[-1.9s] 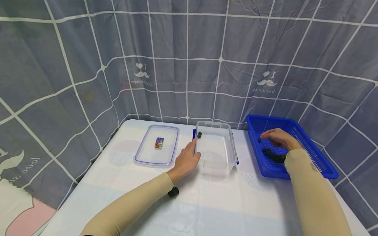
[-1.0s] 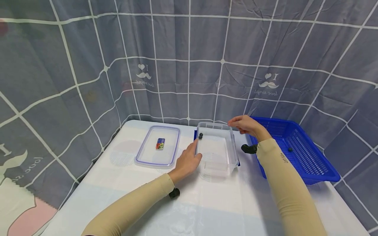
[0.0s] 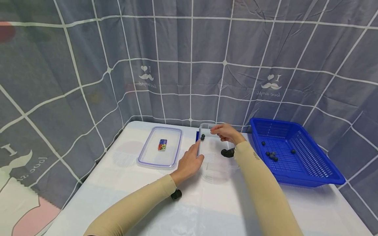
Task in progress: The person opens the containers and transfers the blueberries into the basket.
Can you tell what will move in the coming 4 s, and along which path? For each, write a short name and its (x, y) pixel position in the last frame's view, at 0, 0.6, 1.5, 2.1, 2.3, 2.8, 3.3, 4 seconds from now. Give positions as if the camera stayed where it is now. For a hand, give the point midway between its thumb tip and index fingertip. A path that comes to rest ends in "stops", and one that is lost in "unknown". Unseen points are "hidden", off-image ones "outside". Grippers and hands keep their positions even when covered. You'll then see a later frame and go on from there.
dark blueberry: (203, 138) (203, 138) (203, 138) (203, 138) (203, 138) (203, 139) (204, 139) (208, 129)
right hand: (209, 132) (205, 136) (203, 139) (202, 140) (201, 140) (201, 140) (202, 139) (207, 129)

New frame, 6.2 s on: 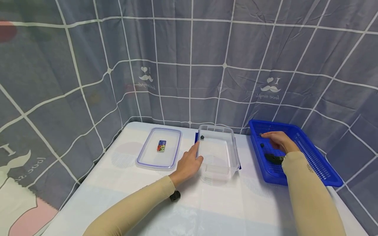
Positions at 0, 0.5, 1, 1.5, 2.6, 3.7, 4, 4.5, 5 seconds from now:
right hand: (261, 136) (268, 143) (259, 134) (246, 125) (212, 127) (203, 137) (203, 137) stops

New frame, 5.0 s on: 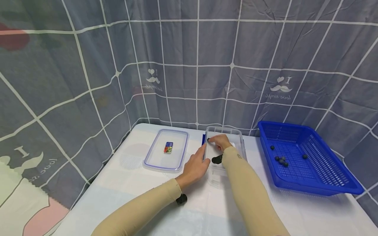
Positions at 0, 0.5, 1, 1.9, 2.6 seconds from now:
dark blueberry: (209, 140) (209, 140) (210, 136) (225, 128) (249, 128)
right hand: (208, 141) (208, 140) (210, 137) (225, 128) (249, 129)

